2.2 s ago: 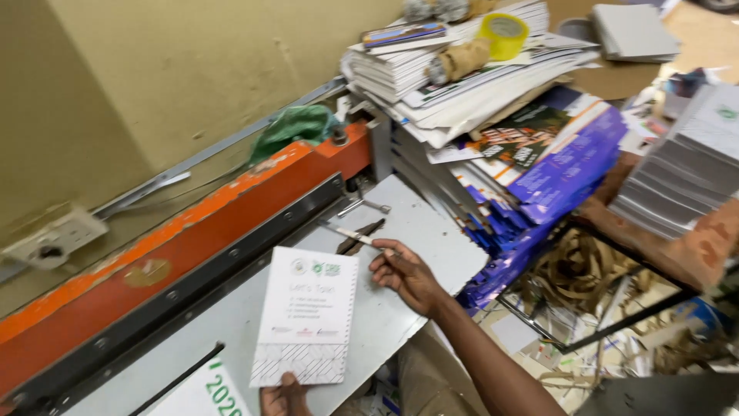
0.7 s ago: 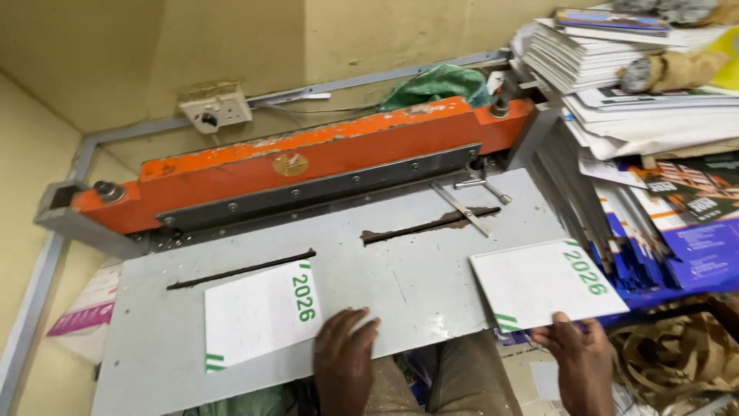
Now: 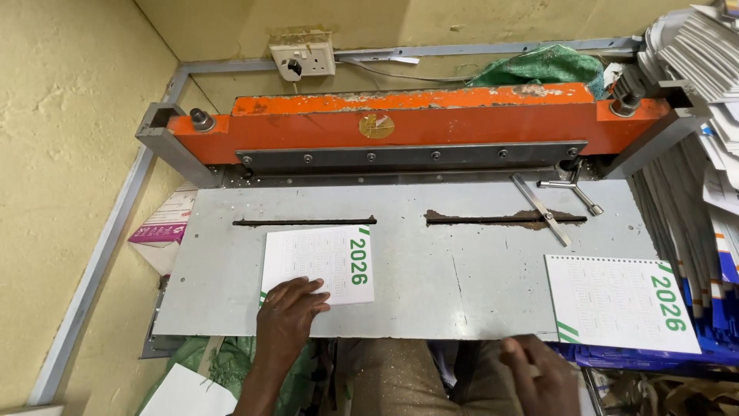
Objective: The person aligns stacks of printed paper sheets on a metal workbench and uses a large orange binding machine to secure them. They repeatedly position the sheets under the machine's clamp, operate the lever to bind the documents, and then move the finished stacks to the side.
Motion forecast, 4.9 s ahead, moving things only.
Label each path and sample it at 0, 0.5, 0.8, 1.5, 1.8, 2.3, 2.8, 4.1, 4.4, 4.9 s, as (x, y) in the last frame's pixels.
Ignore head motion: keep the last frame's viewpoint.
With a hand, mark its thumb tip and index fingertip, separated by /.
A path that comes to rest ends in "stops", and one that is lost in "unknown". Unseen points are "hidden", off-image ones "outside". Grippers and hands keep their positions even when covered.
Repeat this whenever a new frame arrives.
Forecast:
white 2026 calendar sheet stack: (319, 266) (319, 266) (318, 273) (450, 300) (449, 306) (457, 241) (457, 209) (464, 198) (463, 199) (483, 220)
left hand: (325, 306)/(326, 297) (323, 303)/(322, 297) (317, 311)/(318, 309) (406, 309)/(402, 295) (411, 313)/(408, 310) (427, 235)/(419, 226) (411, 229)/(407, 225) (420, 212)/(410, 196) (420, 213)/(411, 196) (420, 248)/(411, 228)
right hand: (510, 345)/(502, 349) (389, 309)/(386, 317) (389, 285)/(369, 296) (474, 312)/(478, 297) (477, 315)/(483, 313) (524, 282)/(505, 285) (513, 233)/(508, 228) (516, 217)/(520, 208) (515, 218)/(519, 209) (553, 248)/(552, 232)

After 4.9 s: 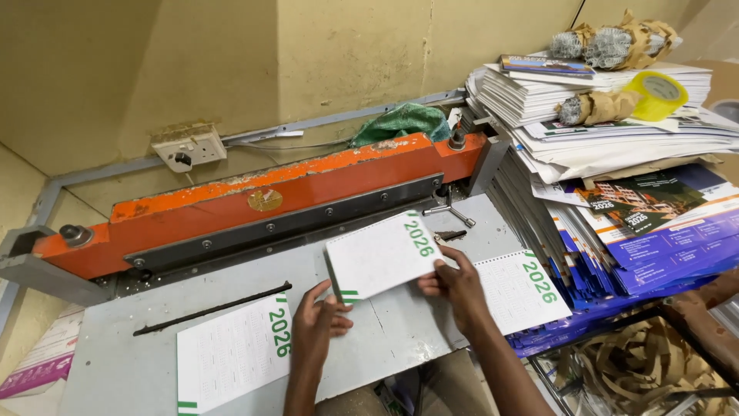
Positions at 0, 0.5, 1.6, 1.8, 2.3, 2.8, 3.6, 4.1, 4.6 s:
white 2026 calendar sheet stack: (385, 255) (503, 291) stops
white 2026 calendar sheet stack: (233, 352) (233, 352) (233, 352) (233, 352) (232, 351) (244, 375) (364, 322) (372, 333) (354, 351)
left hand: (331, 297)/(322, 281) (262, 382)/(258, 369) (257, 386)/(249, 375) (256, 386)/(248, 374) (256, 387)/(248, 374) (271, 383)/(264, 374) (336, 329)/(327, 326) (335, 353)/(330, 347) (348, 382)/(350, 379)
right hand: (441, 263)/(439, 250) (559, 299)/(563, 292) (307, 358)/(294, 362) (308, 357)/(294, 361) (311, 354)/(292, 358) (303, 373)/(287, 349) (395, 319)/(402, 314) (439, 310)/(422, 300) (426, 326)/(414, 320)

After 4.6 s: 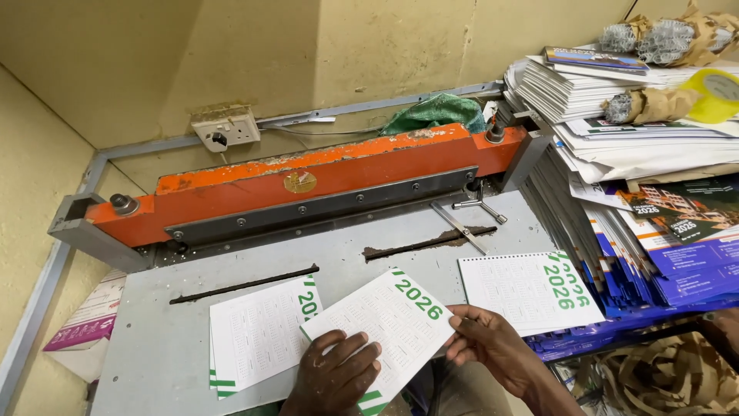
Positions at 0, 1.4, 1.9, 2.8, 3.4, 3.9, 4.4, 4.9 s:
white 2026 calendar sheet stack: (381, 335) (392, 229) (393, 229) (399, 235) (533, 287) (525, 290) stops
white 2026 calendar sheet stack: (263, 333) (263, 333) (263, 333) (263, 333) (263, 333) (263, 333) (305, 362) (345, 373)
left hand: (374, 364)/(377, 362) (357, 254)/(346, 243) (358, 252)/(348, 240) (366, 264)/(350, 250) (272, 354)/(266, 338) (248, 355)/(226, 341) (262, 398)/(238, 383) (301, 394)/(305, 377)
right hand: (453, 318)/(439, 312) (438, 239)/(438, 231) (439, 238)/(441, 230) (453, 239)/(448, 231) (600, 307)/(607, 303) (346, 332)/(344, 313) (377, 359)/(372, 334) (397, 357)/(412, 305)

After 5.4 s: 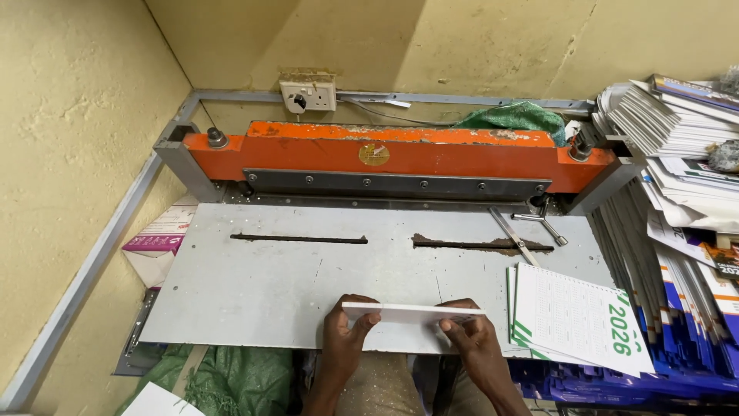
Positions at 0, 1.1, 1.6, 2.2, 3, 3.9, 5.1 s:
white 2026 calendar sheet stack: (412, 310) (391, 296) (393, 295) (401, 296) (416, 289) (450, 243) (451, 227)
left hand: (379, 313)/(375, 304) (366, 298)/(354, 285) (366, 298)/(354, 287) (375, 286)/(358, 279) (383, 293)/(374, 281) (408, 231)/(404, 237) (407, 240)/(399, 228)
right hand: (442, 321)/(455, 332) (456, 322)/(456, 300) (458, 318)/(454, 303) (444, 293)/(435, 287) (446, 302)/(450, 304) (498, 267)/(489, 256) (493, 249)/(494, 238)

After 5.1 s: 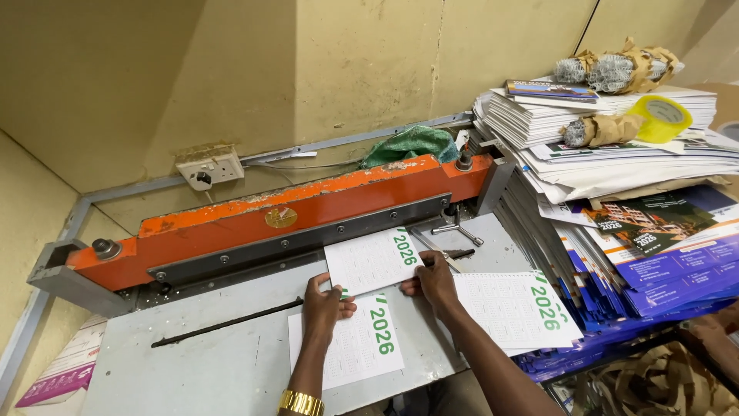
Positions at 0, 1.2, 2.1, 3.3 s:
white 2026 calendar sheet stack: (373, 262) (375, 258) (447, 290) (502, 318)
white 2026 calendar sheet stack: (349, 340) (349, 340) (349, 340) (361, 375)
left hand: (338, 286)/(329, 276) (340, 281)/(330, 270) (314, 317)/(305, 300) (337, 376)/(332, 365)
right hand: (419, 270)/(418, 259) (420, 264)/(419, 254) (510, 315)/(510, 293) (399, 362)/(398, 357)

